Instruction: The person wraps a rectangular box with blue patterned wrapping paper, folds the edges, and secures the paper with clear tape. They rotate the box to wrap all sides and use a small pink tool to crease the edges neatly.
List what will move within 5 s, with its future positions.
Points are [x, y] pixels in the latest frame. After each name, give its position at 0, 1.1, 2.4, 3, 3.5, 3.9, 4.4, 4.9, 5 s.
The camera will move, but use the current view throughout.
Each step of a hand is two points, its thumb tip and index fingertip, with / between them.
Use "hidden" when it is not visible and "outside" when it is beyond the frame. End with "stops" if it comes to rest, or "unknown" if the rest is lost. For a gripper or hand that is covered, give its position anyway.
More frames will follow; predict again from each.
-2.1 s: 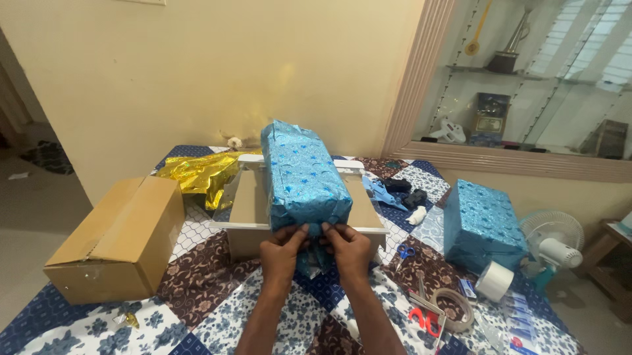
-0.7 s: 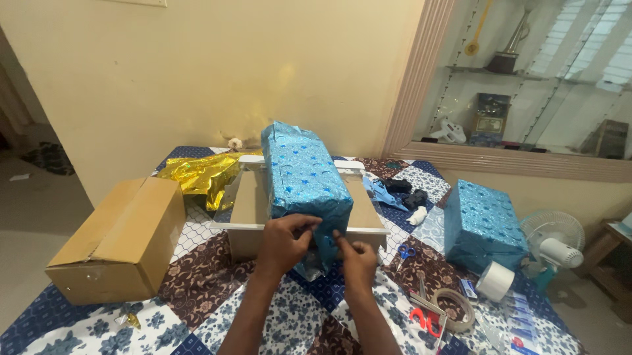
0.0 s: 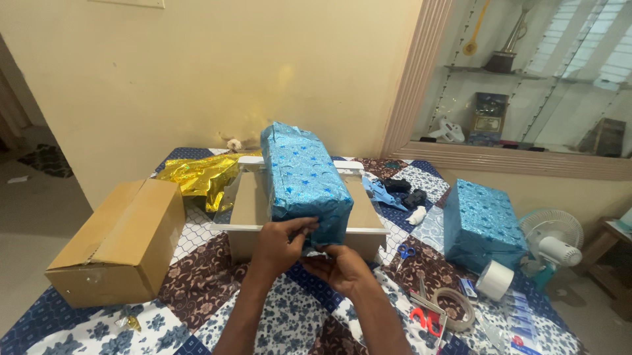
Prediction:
left hand: [304, 231]/[313, 218] [309, 231]/[314, 217] [279, 231]/[270, 213] [275, 203]/[280, 228] [273, 195]/[275, 227] [277, 216]/[271, 200] [272, 215]/[276, 192] stops
right hand: [326, 246]/[315, 248] [328, 237]/[326, 230] [350, 234]/[350, 227] [346, 203]/[349, 220] [340, 204]/[343, 218] [379, 200]/[367, 220] [301, 221]/[308, 218] [297, 224]/[304, 222] [297, 225]/[301, 226]

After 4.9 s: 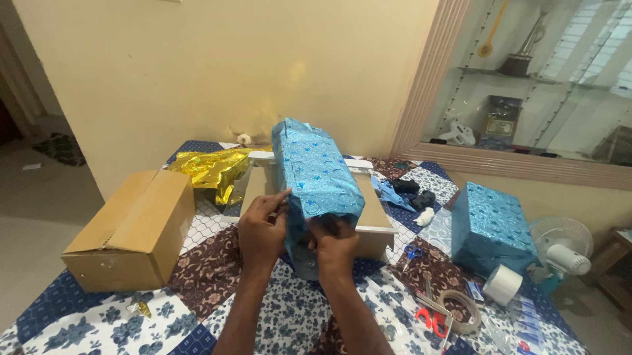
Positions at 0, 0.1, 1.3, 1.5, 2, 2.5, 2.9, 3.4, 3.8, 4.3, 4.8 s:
left hand: [286, 207]/[290, 187] [287, 208]/[291, 187] [284, 203]/[294, 210] [287, 203]/[297, 211] [294, 215]/[290, 184] [297, 206]/[300, 191] [292, 203]/[298, 192] [289, 215]/[301, 191] [283, 201]/[300, 190] [303, 202]/[294, 189] [297, 224]/[292, 219]
right hand: [307, 220]/[314, 218] [307, 220]/[311, 222] [309, 232]/[312, 229] [308, 225]/[318, 228] [323, 213]/[327, 215] [306, 239]/[312, 236] [310, 233]/[331, 225] [316, 225]/[326, 227] [338, 238]/[347, 243] [334, 226]/[343, 230] [339, 224]/[343, 226]

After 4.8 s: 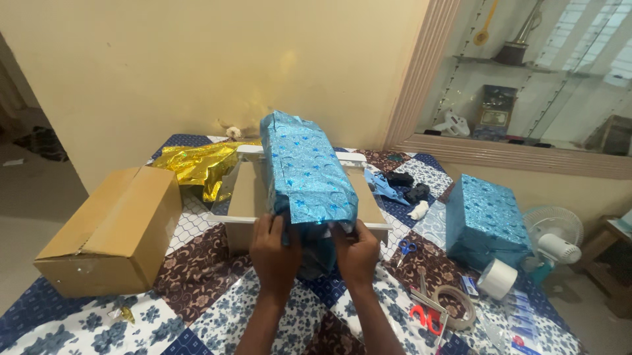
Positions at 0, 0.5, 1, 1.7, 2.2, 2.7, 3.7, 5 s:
left hand: [288, 223]/[284, 218] [292, 252]/[300, 228] [296, 248]/[302, 226] [308, 259]/[304, 230] [307, 250]/[305, 230] [311, 247]/[303, 222] [300, 242]/[300, 223] [310, 246]/[313, 226]
right hand: [332, 223]/[337, 225] [323, 256]/[347, 249] [320, 272]/[313, 274] [333, 257]/[352, 247] [318, 240]/[329, 240] [304, 215]/[310, 213] [336, 237]/[357, 237] [343, 216]/[327, 210]

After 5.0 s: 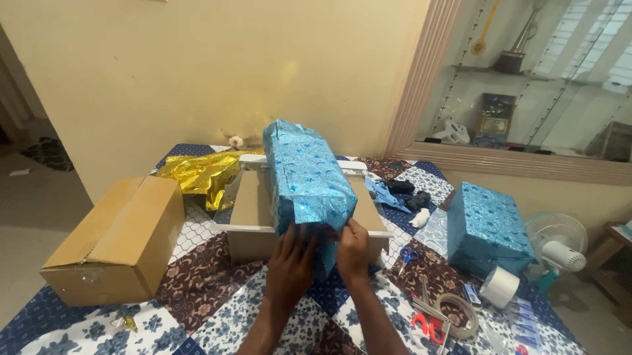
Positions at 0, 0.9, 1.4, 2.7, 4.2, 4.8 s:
left hand: [311, 253]/[314, 233] [315, 255]/[318, 232] [305, 250]/[312, 233] [304, 223]/[308, 228] [308, 223]/[334, 220] [311, 227]/[338, 223]
right hand: [343, 222]/[328, 217] [335, 217]/[337, 218] [343, 214]/[339, 219] [346, 215]/[340, 217] [343, 232]/[343, 232] [426, 306]/[431, 294]

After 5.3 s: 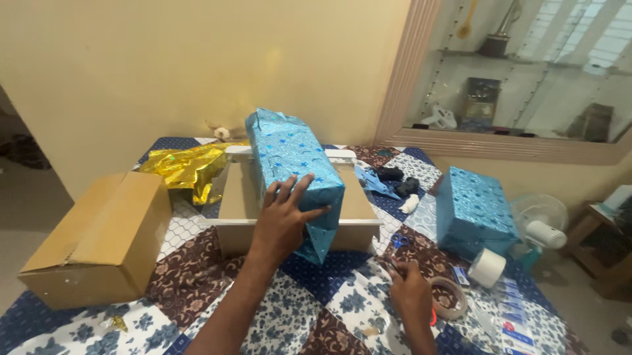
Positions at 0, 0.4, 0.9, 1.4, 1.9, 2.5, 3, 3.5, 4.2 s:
small pink and metal stapler: [392, 269] [359, 225] [347, 228] [324, 218] [325, 215] [326, 215] [324, 218] [324, 224] [319, 223]
left hand: [302, 214]/[326, 210] [298, 214]/[326, 209] [296, 214]/[325, 208] [300, 215]/[324, 206] [300, 218]/[324, 207] [304, 221]/[324, 205] [296, 215]/[323, 176] [296, 214]/[321, 176] [306, 219]/[324, 207]
right hand: [389, 273]/[399, 268] [347, 228]/[344, 221] [356, 225]/[341, 213] [328, 224]/[331, 212] [329, 220]/[336, 198] [328, 218]/[335, 198] [329, 226]/[337, 209] [332, 234]/[335, 221] [323, 232]/[333, 221]

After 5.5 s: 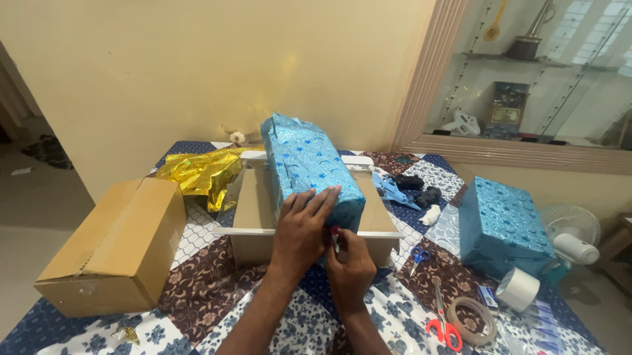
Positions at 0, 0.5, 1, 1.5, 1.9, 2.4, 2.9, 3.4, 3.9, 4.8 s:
small pink and metal stapler: [335, 239] [331, 235] [350, 244] [369, 253] [366, 284] [351, 291] [344, 290] [338, 235] stops
left hand: [327, 227]/[336, 185] [324, 225]/[337, 192] [328, 220]/[336, 192] [311, 228]/[336, 188] [307, 227]/[303, 192] [334, 226]/[303, 184] [323, 228]/[315, 189] [315, 227]/[317, 190] [319, 225]/[316, 192] [322, 222]/[319, 193]
right hand: [330, 238]/[342, 228] [329, 239]/[337, 222] [324, 236]/[335, 217] [362, 256]/[373, 241] [370, 280]/[363, 278] [347, 293]/[350, 290] [345, 289]/[346, 287] [337, 240]/[344, 227] [342, 246]/[344, 224] [348, 234]/[354, 209]

